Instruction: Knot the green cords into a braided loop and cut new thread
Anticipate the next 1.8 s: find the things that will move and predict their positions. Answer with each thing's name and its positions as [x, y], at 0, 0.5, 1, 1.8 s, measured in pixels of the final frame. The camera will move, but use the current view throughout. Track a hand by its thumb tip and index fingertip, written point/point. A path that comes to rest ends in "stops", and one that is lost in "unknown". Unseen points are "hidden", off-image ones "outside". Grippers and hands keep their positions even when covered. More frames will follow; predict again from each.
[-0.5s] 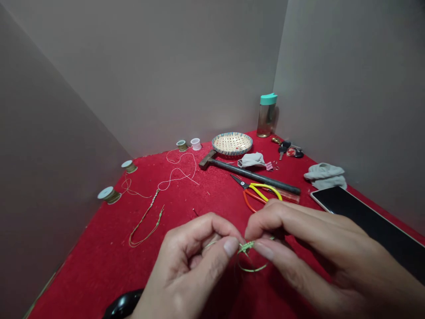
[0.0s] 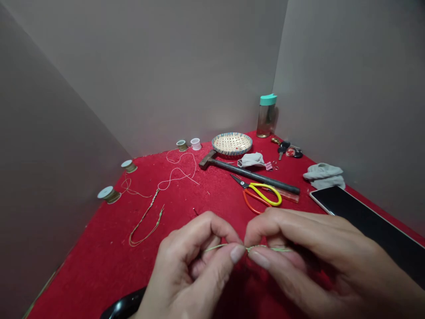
green knotted cord: [252, 249] [267, 259] [256, 261] [253, 274]
left hand: [243, 242]/[234, 266] [249, 246]/[236, 273] [245, 233]/[239, 251] [256, 272]/[251, 294]
right hand: [258, 245]/[254, 258] [259, 263]/[260, 278] [258, 244]/[257, 272] [252, 264]/[245, 245]

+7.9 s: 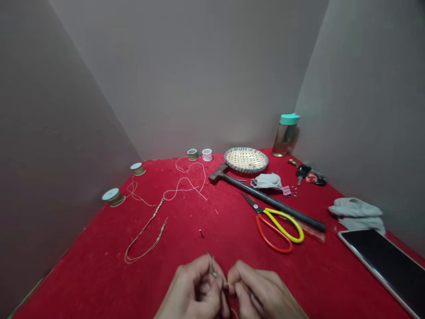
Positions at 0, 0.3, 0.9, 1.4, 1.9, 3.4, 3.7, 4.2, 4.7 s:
green knotted cord: [221, 282] [236, 274] [247, 240] [246, 273] [249, 295] [243, 305] [238, 289] [220, 252] [207, 234]
left hand: [236, 276]/[223, 291] [237, 262]/[241, 289] [253, 250]/[264, 252] [241, 268]/[246, 266] [235, 264]/[246, 263] [236, 291]/[227, 298] [237, 278]/[226, 290] [233, 246]/[216, 257] [211, 226]/[201, 240]
right hand: [242, 280]/[233, 296] [245, 268]/[239, 287] [265, 254]/[260, 262] [268, 268]/[267, 288] [257, 268]/[259, 287] [254, 281]/[253, 297] [246, 265]/[249, 275] [249, 252]/[247, 260] [253, 241]/[251, 252]

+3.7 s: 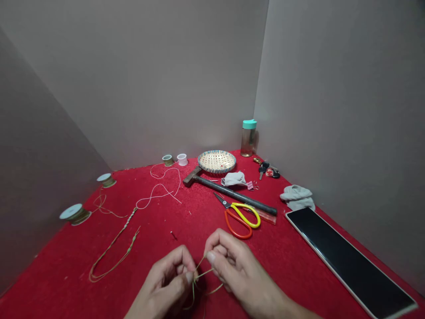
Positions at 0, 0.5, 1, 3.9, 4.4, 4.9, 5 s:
green knotted cord: [198, 277] [179, 248] [171, 235] [171, 241] [172, 242] [168, 255] [154, 255]
red and yellow scissors: [237, 214] [237, 214] [237, 214] hidden hidden [230, 224] [231, 226]
left hand: [195, 267]/[190, 282] [183, 237]/[174, 252] [172, 226]/[163, 240] [173, 231]/[165, 243] [177, 230]/[167, 240] [172, 241]/[175, 231] [160, 239]/[163, 230]
right hand: [206, 255]/[209, 264] [207, 243]/[208, 251] [213, 234]/[214, 244] unknown

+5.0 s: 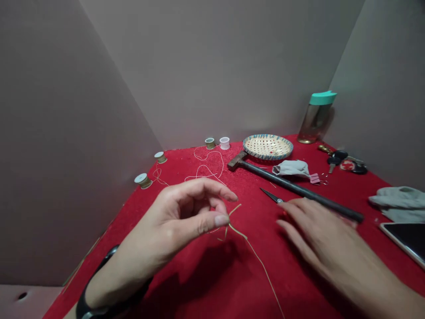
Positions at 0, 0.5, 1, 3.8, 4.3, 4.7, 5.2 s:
green knotted cord: [230, 226] [185, 195] [192, 233] [259, 273] [265, 266] [269, 260] [268, 257]
left hand: [234, 212]/[237, 204] [186, 187]/[188, 182] [199, 217]/[204, 205] [248, 237]/[251, 247] [239, 240]/[255, 244] [245, 248]/[248, 256] [224, 237]/[243, 260]
right hand: [282, 220]/[274, 210] [248, 242]/[236, 240] [242, 206]/[238, 212] [256, 278]/[258, 286] [264, 254]/[277, 282] [272, 246]/[278, 274] [268, 246]/[279, 278]

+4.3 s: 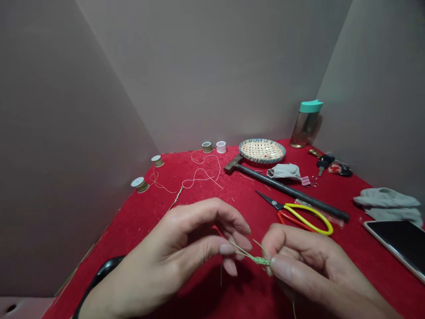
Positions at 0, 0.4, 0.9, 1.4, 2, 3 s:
green knotted cord: [261, 261] [265, 256] [263, 253] [264, 242] [265, 238] [267, 243]
left hand: [238, 238]/[252, 241] [243, 246]/[246, 253] [223, 237]/[241, 257] [231, 227]/[251, 246] [233, 238]/[247, 250] [206, 210]/[220, 227]
right hand: [260, 249]/[272, 277] [267, 242]/[272, 269] [263, 242]/[274, 272] [266, 230]/[277, 260] [262, 230]/[266, 259] [264, 237]/[279, 266]

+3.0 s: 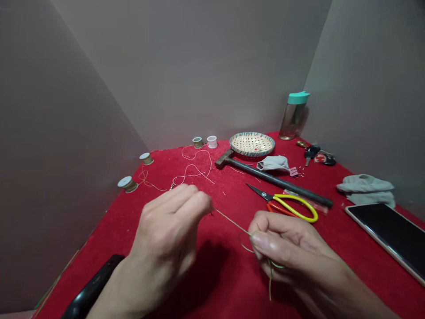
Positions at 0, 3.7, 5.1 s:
green knotted cord: [252, 237] [263, 225] [255, 248]
braided cord with long tails: [172, 186] [170, 203] [199, 231]
left hand: [192, 206]/[206, 224] [193, 217]/[192, 218] [263, 248]/[257, 253]
right hand: [249, 230]/[265, 258] [264, 227]/[260, 229] [256, 243]/[252, 255]

